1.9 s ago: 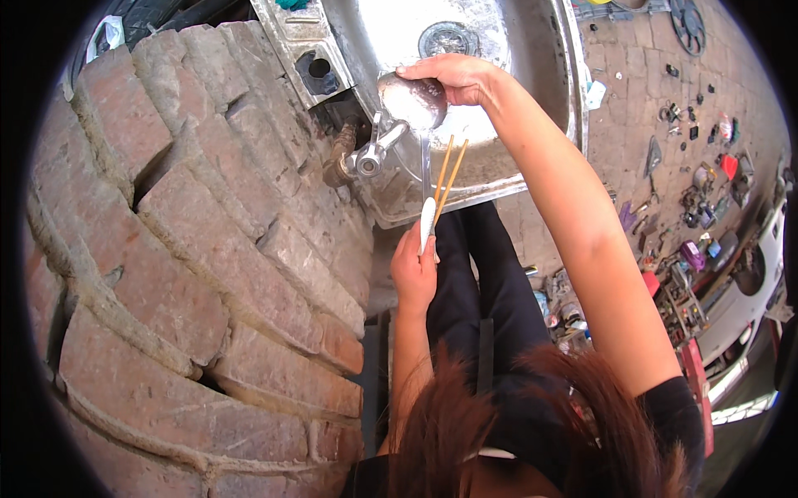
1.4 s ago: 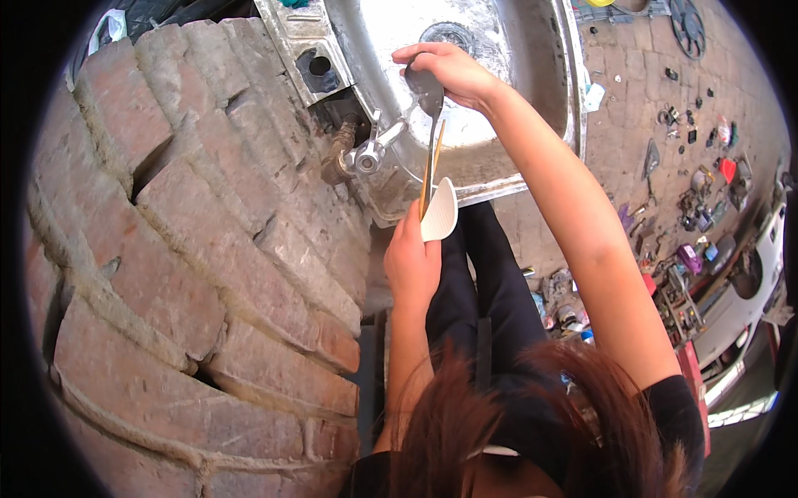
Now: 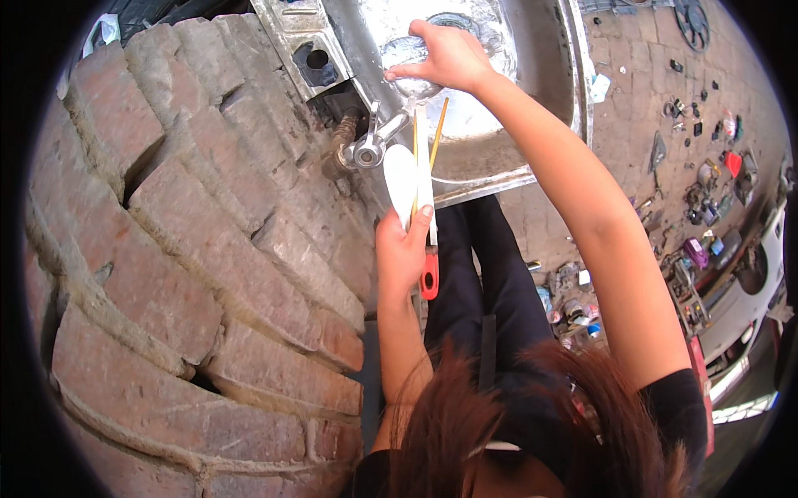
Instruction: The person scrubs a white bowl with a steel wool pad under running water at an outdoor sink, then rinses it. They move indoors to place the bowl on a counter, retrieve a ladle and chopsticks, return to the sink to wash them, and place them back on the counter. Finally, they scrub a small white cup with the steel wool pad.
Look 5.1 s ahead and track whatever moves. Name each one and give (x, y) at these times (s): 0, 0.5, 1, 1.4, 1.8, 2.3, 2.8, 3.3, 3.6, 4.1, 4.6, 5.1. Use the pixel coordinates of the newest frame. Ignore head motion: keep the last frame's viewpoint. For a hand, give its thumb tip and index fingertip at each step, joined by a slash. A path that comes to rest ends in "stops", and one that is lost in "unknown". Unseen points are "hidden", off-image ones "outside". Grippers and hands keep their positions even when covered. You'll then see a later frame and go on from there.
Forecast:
metal spatula with red handle: (424, 162) (430, 114) (431, 75) (434, 68) (414, 44) (463, 35) (480, 243) (387, 386) (375, 405) (328, 392) (298, 400) (276, 409)
pair of wooden chopsticks: (426, 147) (430, 114) (425, 93) (423, 62) (422, 31) (472, 50) (493, 244) (382, 384) (369, 404) (327, 408) (297, 409) (274, 409)
white plastic rice paddle: (400, 184) (409, 148) (386, 65) (388, 47) (379, 50) (416, 141) (456, 252) (383, 390) (384, 408) (340, 407) (307, 404) hidden
left hand: (427, 204)/(426, 208) (437, 160)/(437, 162) (415, 74)/(425, 79) (420, 49)/(433, 53) (408, 50)/(435, 65) (458, 87)/(474, 104) (475, 269)/(476, 284) (388, 386)/(399, 387) (377, 404)/(382, 408) (335, 394)/(340, 397) (303, 401)/(304, 401) (274, 409)/(274, 408)
right hand: (391, 67)/(417, 35) (434, 41)/(416, 51) (430, 1)/(408, 19) outside/(404, 9) (444, 47)/(457, 19) (433, 138)/(437, 91) (634, 264)/(641, 256) (494, 308)/(498, 294) (408, 356)/(405, 344) (322, 320)/(319, 308) (208, 359)/(204, 350) (201, 403)/(201, 397)

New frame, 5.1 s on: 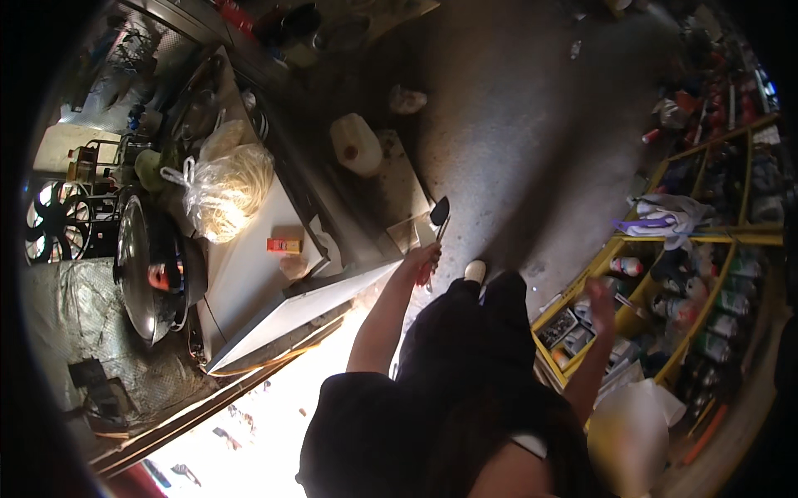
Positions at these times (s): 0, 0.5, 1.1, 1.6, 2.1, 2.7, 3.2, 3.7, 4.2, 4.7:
metal spatula with red handle: (435, 237) (419, 252) (448, 287) hidden hidden hidden hidden (349, 216) (355, 123) (345, 51)
pair of wooden chopsticks: (440, 233) (426, 247) hidden hidden hidden hidden hidden hidden (350, 118) (343, 48)
white plastic rice paddle: hidden hidden (451, 303) hidden hidden hidden hidden (337, 230) (345, 130) (334, 55)
steel ladle: hidden hidden hidden hidden hidden hidden hidden (378, 67) (473, 31) outside
left hand: (438, 246)/(439, 253) (432, 260)/(432, 273) (471, 303)/(475, 307) (442, 306)/(446, 311) (411, 293)/(415, 298) (386, 275)/(391, 279) (368, 237)/(375, 242) (356, 224)/(361, 234) (360, 124)/(366, 127) (352, 51)/(356, 53)
right hand: (587, 287)/(587, 281) (568, 93)/(565, 91) (357, 221)/(351, 219) (268, 263)/(268, 264) (262, 268)/(264, 268) (247, 253)/(244, 251) (302, 216)/(291, 210) (411, 90)/(406, 96) (487, 58)/(492, 62) (467, 8)/(470, 16)

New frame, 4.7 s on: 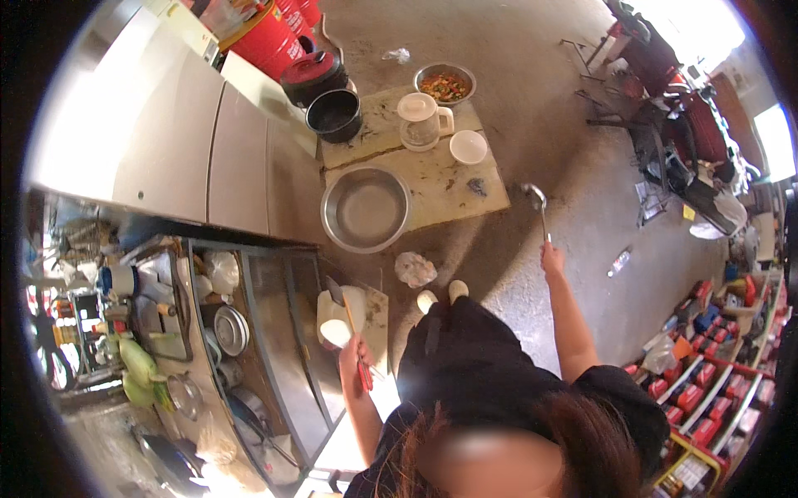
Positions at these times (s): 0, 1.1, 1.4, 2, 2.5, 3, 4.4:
metal spatula with red handle: (350, 330) (397, 251) (412, 291) (439, 402) (468, 435) (400, 434) (342, 454)
pair of wooden chopsticks: (350, 317) (390, 291) (404, 282) (421, 387) (343, 418) (47, 203) hidden
white plastic rice paddle: (335, 332) (387, 259) (409, 306) (437, 414) (470, 440) (403, 443) (350, 463)
steel ladle: (541, 212) (473, 67) (458, 94) stops
left hand: (357, 336)/(361, 346) (410, 275)/(420, 281) (428, 294)/(440, 297) (450, 398)/(456, 390) (461, 439)/(465, 436) (387, 430)/(392, 427) (351, 454)/(356, 444)
right hand: (544, 243)/(539, 252) (492, 123)/(495, 118) (478, 168)/(476, 161) (422, 393)/(431, 390) (334, 422)/(340, 416) (43, 210)/(50, 204) (341, 455)/(350, 451)

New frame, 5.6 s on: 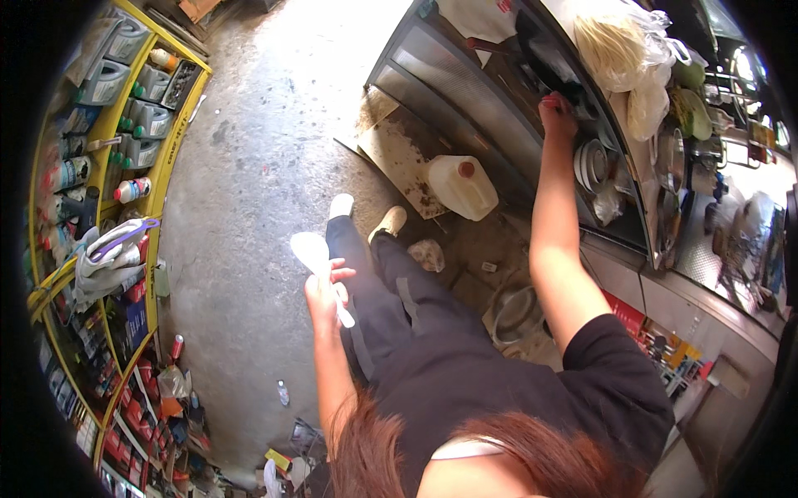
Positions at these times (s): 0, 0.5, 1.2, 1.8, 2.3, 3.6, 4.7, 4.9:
metal spatula with red handle: (549, 93) (536, 87) (522, 78) hidden hidden hidden (523, 69) (523, 69)
white plastic rice paddle: (313, 255) (336, 241) (348, 225) (461, 207) (688, 292) hidden hidden hidden
left hand: (325, 261)/(339, 262) (346, 250)/(360, 252) (361, 241)/(372, 243) (441, 243)/(438, 255) (415, 182)/(399, 175) (393, 191)/(383, 177) (365, 180)/(361, 180) (368, 174)/(374, 167)
right hand: (570, 104)/(569, 111) (564, 87)/(566, 92) (549, 74)/(539, 72) (465, 219)/(452, 213) (688, 286)/(687, 286) (759, 282)/(744, 275) (563, 365)/(556, 364) (494, 414)/(486, 411)

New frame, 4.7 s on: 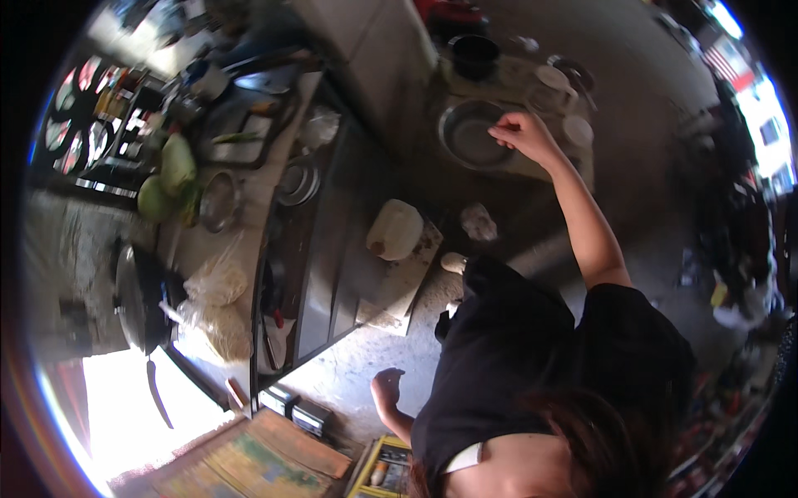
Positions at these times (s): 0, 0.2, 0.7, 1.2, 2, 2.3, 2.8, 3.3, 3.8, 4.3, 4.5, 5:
glass kettle with white handle: (549, 95) (549, 95) (549, 95) (549, 95) (539, 105) (514, 98) (508, 99) stops
round white kettle lid: (552, 78) (552, 78) (552, 78) (552, 78) (545, 85) (519, 84) (509, 83) (509, 73) (536, 52) (524, 61) (519, 84) (488, 131)
left hand: (398, 374)/(400, 372) (396, 367)/(392, 362) (399, 335)/(390, 327) (453, 298)/(453, 294) (486, 280)/(486, 280) (479, 289)/(478, 289) (485, 278)/(484, 279) (489, 272)/(487, 273) (497, 279)/(493, 280) (505, 228)/(497, 228) (501, 228)/(494, 229) (476, 240)/(473, 237)
right hand: (491, 132)/(497, 137) (586, 186)/(587, 191) (622, 242)/(630, 244) (572, 163)/(578, 154) (546, 124)/(547, 125) (519, 122)/(521, 121) (510, 121)/(515, 117) (500, 94)/(507, 85) (534, 74)/(516, 75) (521, 100)/(518, 87) (519, 120)/(516, 107) (493, 156)/(498, 145)

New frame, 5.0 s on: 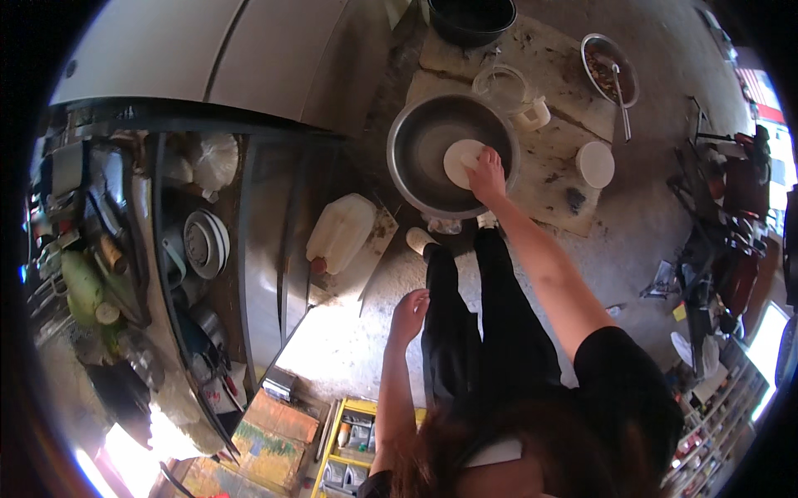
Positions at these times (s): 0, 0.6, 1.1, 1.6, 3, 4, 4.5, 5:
round white kettle lid: (468, 164) (452, 160) (455, 173) (441, 180) (450, 181) (427, 157) (444, 179) (435, 171)
steel wool pad: (575, 199) (575, 199) (575, 202) (485, 156) (452, 144) (437, 133) (452, 151) (468, 152)
left hand: (427, 301)/(425, 291) (442, 166)/(442, 168) (439, 179)/(435, 176) (428, 188)/(420, 180) (438, 180)/(431, 174) (416, 163)/(410, 160) (428, 166)/(423, 162) (434, 183)/(419, 175)
right hand: (469, 169)/(481, 154) (452, 173)/(467, 167) (574, 208)/(582, 203) (485, 166)/(485, 152) (450, 153)/(443, 146) (444, 148)/(441, 139) (455, 151)/(453, 147) (466, 157)/(470, 148)

